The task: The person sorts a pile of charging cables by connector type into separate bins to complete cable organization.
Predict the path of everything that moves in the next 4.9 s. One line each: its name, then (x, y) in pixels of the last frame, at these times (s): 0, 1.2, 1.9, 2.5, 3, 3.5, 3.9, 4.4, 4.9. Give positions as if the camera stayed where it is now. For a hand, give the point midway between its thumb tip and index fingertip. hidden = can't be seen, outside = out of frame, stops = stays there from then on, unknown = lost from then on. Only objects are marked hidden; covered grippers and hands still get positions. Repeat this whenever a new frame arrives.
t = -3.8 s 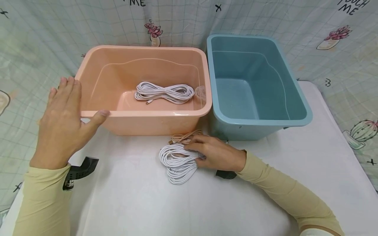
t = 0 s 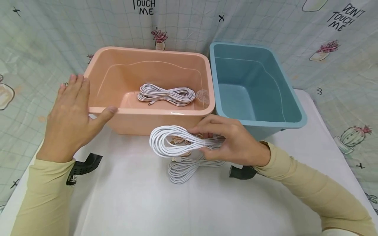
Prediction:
coiled white charging cable: (188, 142) (185, 120) (179, 91) (171, 66) (161, 52) (162, 55) (160, 56) (160, 61) (161, 62)
right hand: (196, 142) (193, 120) (187, 95) (181, 71) (173, 56) (168, 57) (164, 57) (163, 61) (162, 63)

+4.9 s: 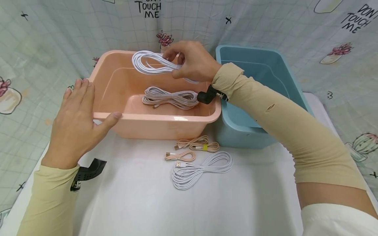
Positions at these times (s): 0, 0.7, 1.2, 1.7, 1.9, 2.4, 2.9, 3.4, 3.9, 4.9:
coiled white charging cable: (166, 66) (168, 73) (154, 112) stops
right hand: (167, 67) (169, 68) (168, 67) (168, 65) (169, 70) (172, 93) (176, 119) (184, 139) (189, 164) (197, 168)

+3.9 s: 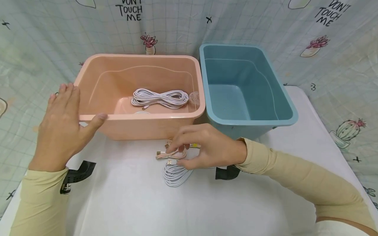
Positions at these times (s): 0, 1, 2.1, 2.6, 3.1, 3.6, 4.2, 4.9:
right hand: (173, 159) (185, 163) (187, 168) (188, 168) (188, 169) stops

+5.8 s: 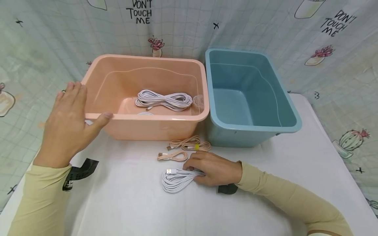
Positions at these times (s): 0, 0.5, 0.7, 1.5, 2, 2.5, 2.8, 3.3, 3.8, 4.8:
coiled white USB cable: (188, 176) (187, 172) (186, 168) (182, 163) (183, 156) (184, 146) (185, 143) (187, 134) (190, 112) (184, 74)
right hand: (189, 174) (186, 171) (185, 169) (180, 162) (182, 156) (186, 147) (186, 144) (185, 134) (190, 112) (183, 74)

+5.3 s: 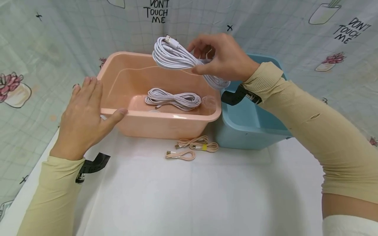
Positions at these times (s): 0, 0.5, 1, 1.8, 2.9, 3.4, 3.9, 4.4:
coiled white USB cable: (191, 62) (181, 56) (174, 61) (176, 67) (176, 96) stops
right hand: (190, 61) (178, 55) (169, 61) (170, 66) (172, 66) (173, 75) (188, 90) (195, 141)

